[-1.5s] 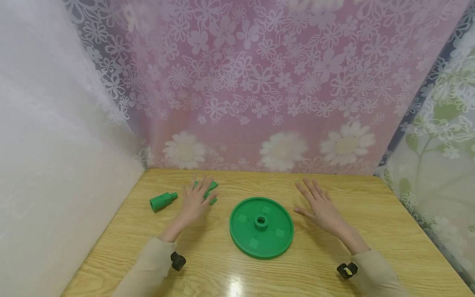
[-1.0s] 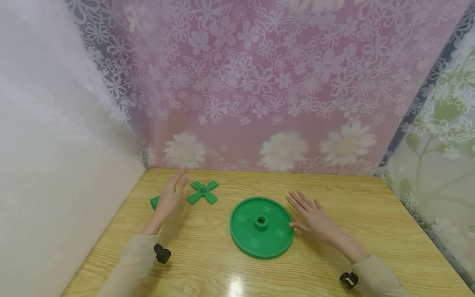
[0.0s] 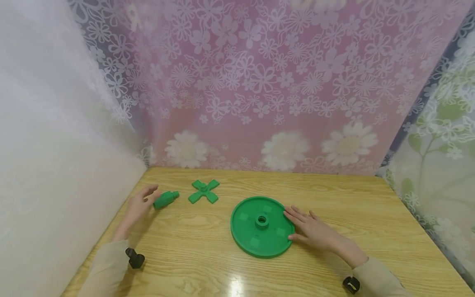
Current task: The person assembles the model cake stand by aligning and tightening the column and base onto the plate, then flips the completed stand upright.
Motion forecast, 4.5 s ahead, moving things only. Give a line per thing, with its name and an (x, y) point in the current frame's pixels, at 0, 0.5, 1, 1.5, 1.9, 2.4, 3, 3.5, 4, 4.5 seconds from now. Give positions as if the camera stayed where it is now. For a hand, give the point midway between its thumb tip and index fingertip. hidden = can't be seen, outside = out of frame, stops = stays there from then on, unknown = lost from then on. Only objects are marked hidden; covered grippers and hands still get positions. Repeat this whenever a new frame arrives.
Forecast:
green cylindrical column: (165, 200) (165, 199) (166, 196) (170, 194) (180, 195) (195, 196) (213, 197) (227, 199) (240, 202) (250, 206)
left hand: (165, 189) (166, 199) (167, 196) (171, 194) (180, 195) (195, 196) (213, 196) (228, 198) (240, 200) (249, 203)

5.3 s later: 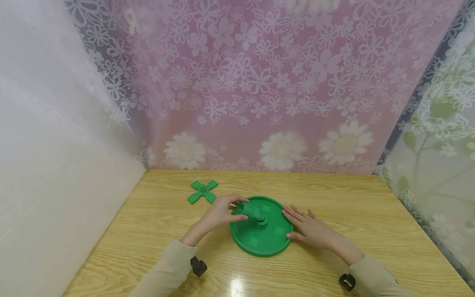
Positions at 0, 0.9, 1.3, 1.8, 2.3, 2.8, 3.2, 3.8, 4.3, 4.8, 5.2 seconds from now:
green cylindrical column: (252, 212) (258, 211) (261, 213) stops
left hand: (253, 209) (267, 204) (271, 207) stops

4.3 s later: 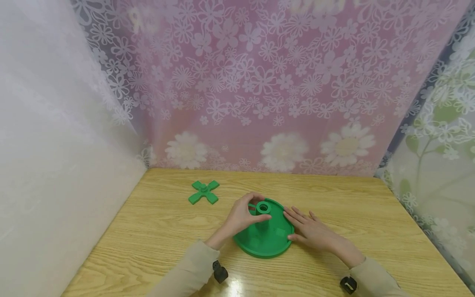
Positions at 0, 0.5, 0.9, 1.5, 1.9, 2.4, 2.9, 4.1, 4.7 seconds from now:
left hand: (273, 207) (271, 208) (272, 207) (272, 208) (274, 208) (272, 209) (273, 207) (257, 198) (223, 187)

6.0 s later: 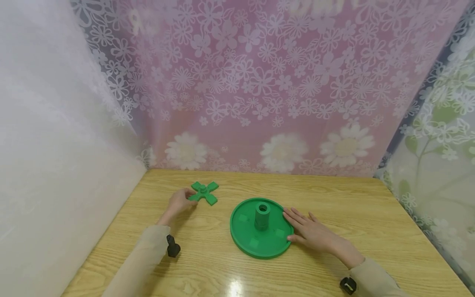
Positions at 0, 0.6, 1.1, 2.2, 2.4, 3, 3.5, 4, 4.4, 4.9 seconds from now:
green cross-shaped base: (203, 193) (204, 191) (205, 189) (228, 179) (232, 179) (247, 182) (259, 191) (264, 200) stops
left hand: (202, 198) (202, 191) (201, 190) (222, 178) (227, 178) (242, 182) (254, 191) (258, 200) (258, 206) (259, 210)

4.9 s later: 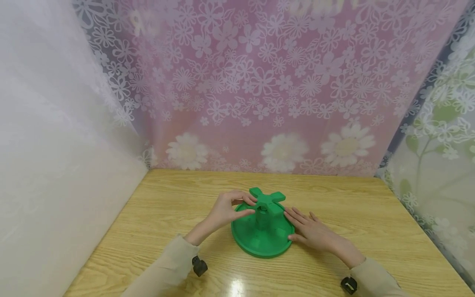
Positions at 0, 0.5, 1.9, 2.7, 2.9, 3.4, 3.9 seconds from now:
left hand: (260, 209) (257, 213) (257, 198) (257, 203) (257, 197) (259, 197) (263, 212)

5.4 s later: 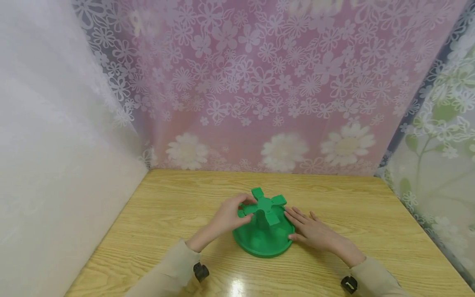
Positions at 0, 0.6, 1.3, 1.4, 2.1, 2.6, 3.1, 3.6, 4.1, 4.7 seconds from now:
left hand: (260, 208) (258, 196) (259, 208) (258, 206) (256, 196) (261, 210) (260, 210) (260, 210) (249, 201) (236, 207)

